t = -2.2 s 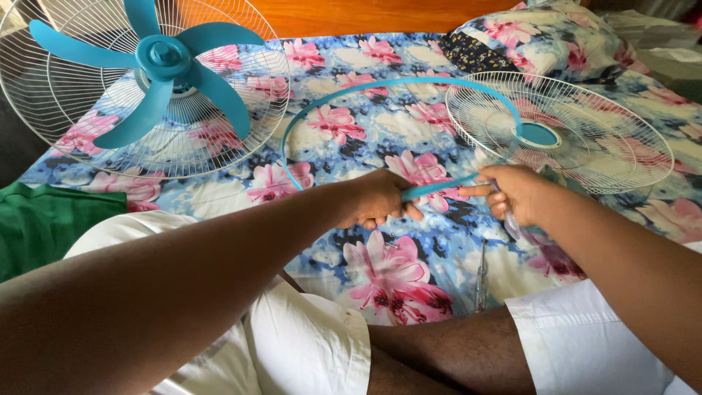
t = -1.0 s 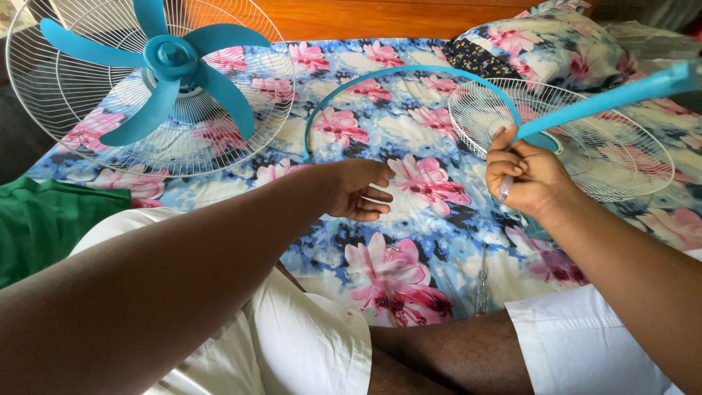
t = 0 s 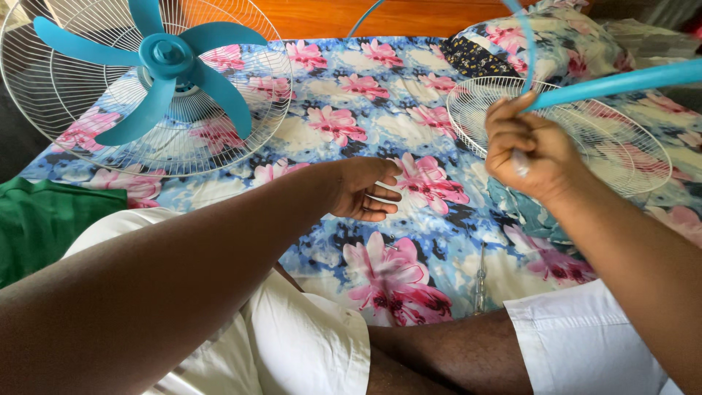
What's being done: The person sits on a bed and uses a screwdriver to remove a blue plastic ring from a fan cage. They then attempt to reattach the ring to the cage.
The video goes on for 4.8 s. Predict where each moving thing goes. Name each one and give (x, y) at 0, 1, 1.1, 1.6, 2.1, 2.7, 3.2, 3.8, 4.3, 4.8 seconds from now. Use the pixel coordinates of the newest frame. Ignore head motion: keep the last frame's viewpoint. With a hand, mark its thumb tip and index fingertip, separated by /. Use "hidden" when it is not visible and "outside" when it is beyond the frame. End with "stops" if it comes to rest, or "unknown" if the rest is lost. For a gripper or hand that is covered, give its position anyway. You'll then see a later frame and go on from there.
blue plastic fan ring: (531, 49) (500, 115) (502, 116) (496, 119) (506, 123) (507, 146) (515, 168) (468, 193) (440, 171) (439, 171)
clear purple toothbrush: (520, 162) (432, 224) (441, 225) (449, 219) (453, 220) (468, 210) (456, 210) (469, 219) (472, 203) (479, 202)
left hand: (398, 172)/(394, 186) (400, 212)/(391, 216) (396, 209)/(387, 214) (382, 195)/(381, 200) (379, 199)/(387, 206) (382, 190)/(388, 203) (375, 110)/(395, 119) (319, 63)/(322, 66) outside/(193, 28) (190, 5)/(227, 42)
right hand: (510, 97)/(510, 99) (416, 194)/(410, 220) (418, 196)/(416, 222) (430, 194)/(432, 217) (434, 195)/(439, 218) (453, 171)/(445, 198) (456, 154)/(455, 170) (473, 178)/(468, 186) (479, 173)/(478, 172) (481, 173)/(478, 172)

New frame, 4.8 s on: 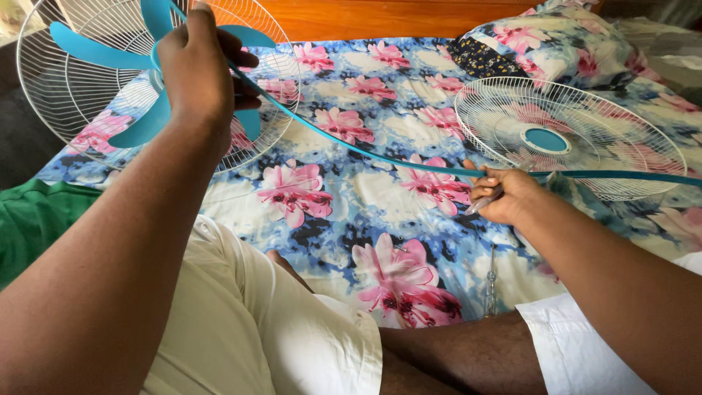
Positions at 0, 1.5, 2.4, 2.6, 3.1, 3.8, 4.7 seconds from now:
blue plastic fan ring: (444, 170) (395, 184) (367, 206) (368, 199) (374, 193) (379, 197) (394, 182)
clear purple toothbrush: (485, 201) (440, 218) (441, 234) (443, 226) (460, 236) (482, 231) (432, 210)
left hand: (193, 6)/(231, 42) (301, 79)/(307, 95) (321, 89)/(325, 112) (334, 97)/(338, 117) (298, 79)/(302, 101) (312, 68)/(319, 86) (377, 94)/(361, 96)
right hand: (487, 171)/(484, 170) (422, 178)/(420, 196) (405, 227)/(403, 237) (389, 203)/(389, 220) (406, 213)/(409, 222) (445, 199)/(450, 205) (420, 194)/(421, 188)

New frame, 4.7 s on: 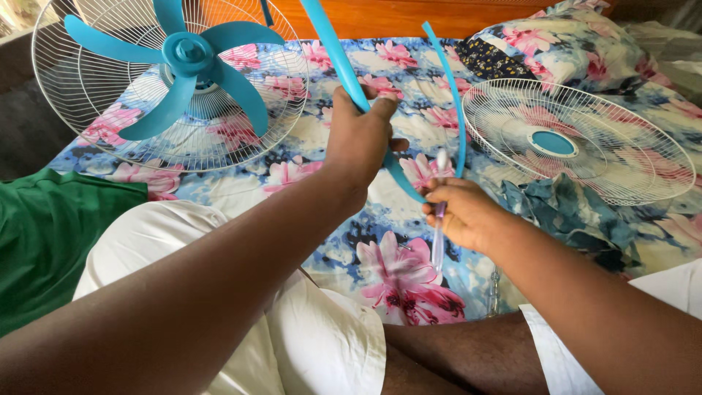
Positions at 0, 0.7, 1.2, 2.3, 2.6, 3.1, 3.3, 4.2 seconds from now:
blue plastic fan ring: (404, 181) (354, 184) (348, 193) (355, 192) (353, 193) (375, 214) (379, 211) (354, 204)
clear purple toothbrush: (440, 211) (453, 240) (436, 244) (473, 208) (469, 228) (468, 221) (470, 222) (466, 228)
left hand: (391, 92)/(374, 95) (360, 38)/(353, 80) (362, 47)/(355, 85) (381, 51)/(372, 88) (389, 55)/(377, 91) (401, 113)/(390, 115) (388, 117)/(388, 143) (392, 87)/(383, 121)
right hand: (429, 194)/(429, 188) (419, 217)/(420, 231) (390, 219)/(393, 239) (446, 204)/(454, 213) (437, 220)/(445, 229) (444, 213)/(454, 221) (443, 217)/(450, 226) (435, 224)/(442, 232)

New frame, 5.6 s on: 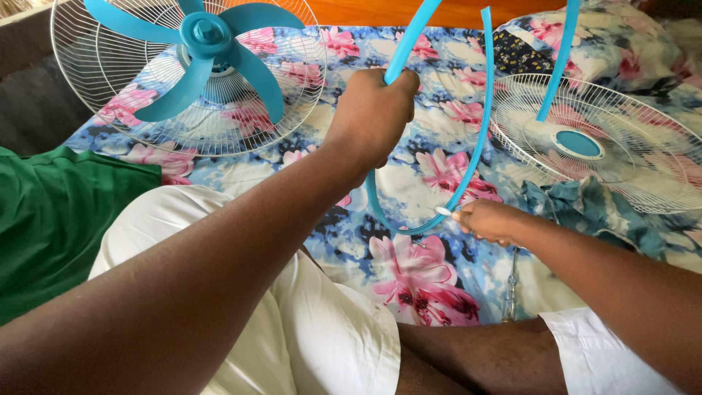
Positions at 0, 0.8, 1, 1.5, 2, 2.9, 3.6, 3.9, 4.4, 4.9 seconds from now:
blue plastic fan ring: (372, 192) (369, 196) (368, 196) (375, 182) (377, 183) (450, 133) (394, 47) (405, 52) (423, 64) (448, 75)
clear purple toothbrush: (480, 226) (482, 234) (484, 237) (483, 225) (488, 226) (501, 241) (464, 235) (482, 242) (463, 238) (465, 235)
left hand: (411, 81)/(400, 117) (413, 81)/(403, 118) (415, 81)/(404, 114) (407, 68)/(394, 68) (394, 91)/(383, 95) (448, 149)/(450, 152) (380, 52)/(370, 114) (386, 54)/(379, 119) (404, 70)/(390, 131) (425, 81)/(402, 146)
right hand: (452, 217)/(467, 233) (449, 222)/(464, 239) (447, 224)/(463, 243) (458, 214)/(471, 229) (460, 212)/(473, 231) (464, 208)/(470, 227) (435, 224)/(448, 238) (450, 228)/(457, 239) (432, 229)/(445, 245) (434, 226)/(448, 241)

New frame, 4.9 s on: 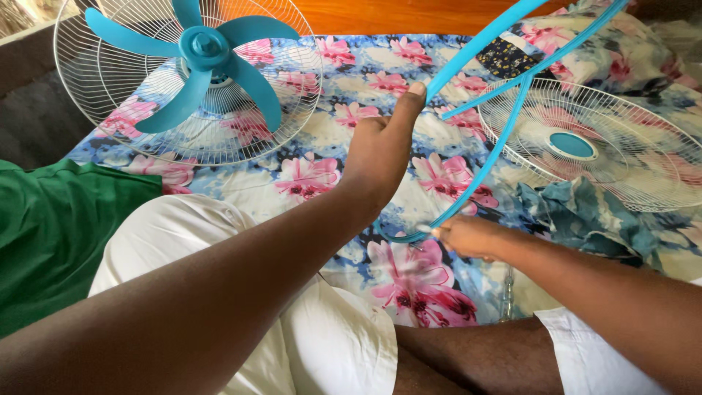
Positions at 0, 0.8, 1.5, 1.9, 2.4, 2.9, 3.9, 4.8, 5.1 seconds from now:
blue plastic fan ring: (437, 84) (442, 92) (447, 100) (445, 99) (452, 99) (451, 101) (449, 96) (394, 87) (396, 77)
clear purple toothbrush: (463, 239) (469, 246) (462, 243) (465, 245) (472, 245) (488, 234) (476, 245) (496, 225) (499, 227)
left hand: (414, 90)/(395, 153) (423, 96)/(402, 158) (431, 105)/(402, 167) (427, 104)/(402, 167) (436, 105)/(408, 168) (436, 105)/(410, 169) (433, 100)/(409, 165) (408, 100)/(408, 145) (402, 94)/(412, 131)
right hand: (432, 231)/(446, 245) (437, 237)/(447, 251) (434, 236)/(453, 248) (442, 238)/(455, 250) (443, 240)/(455, 251) (456, 225)/(470, 239) (441, 238)/(456, 251) (474, 214)/(489, 230) (475, 214)/(487, 229)

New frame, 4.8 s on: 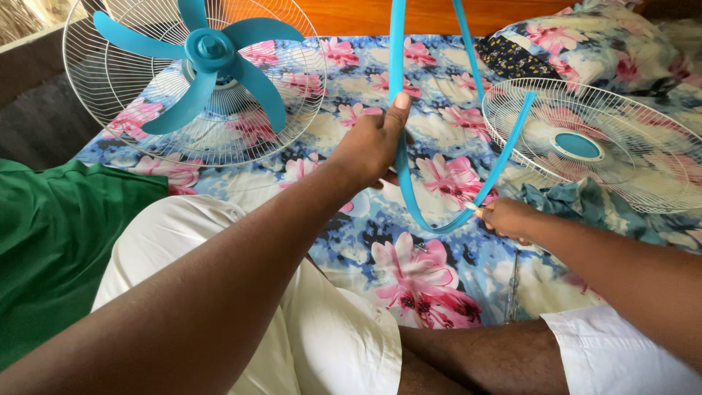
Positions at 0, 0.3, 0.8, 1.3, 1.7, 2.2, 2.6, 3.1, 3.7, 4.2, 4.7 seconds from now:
blue plastic fan ring: (396, 82) (398, 72) (445, 98) (389, 34) (409, 43) (429, 61) (435, 63) (439, 70) (438, 65) (427, 58) (429, 62)
clear purple toothbrush: (499, 223) (501, 225) (505, 228) (459, 255) (470, 229) (470, 253) (469, 262) (474, 262) (532, 229) hidden hidden
clear-handled tester screwdriver: (513, 289) (513, 289) (513, 289) (513, 289) (513, 289) (513, 289) (513, 289) (513, 289) (513, 289) (480, 272) (483, 177)
left hand: (409, 95)/(410, 141) (403, 90)/(414, 127) (439, 128)/(453, 193) (368, 50)/(373, 119) (392, 55)/(382, 124) (410, 72)/(405, 144) (417, 77)/(406, 145) (422, 85)/(407, 154) (420, 79)/(403, 145) (409, 73)/(396, 140) (412, 75)/(396, 141)
right hand: (477, 211)/(491, 227) (477, 211)/(490, 227) (475, 213)/(486, 230) (416, 224)/(427, 244) (443, 219)/(456, 230) (431, 230)/(444, 247) (427, 235)/(439, 253) (431, 236)/(443, 250) (513, 212)/(502, 202) (492, 253)/(484, 246) (450, 194)/(446, 204)

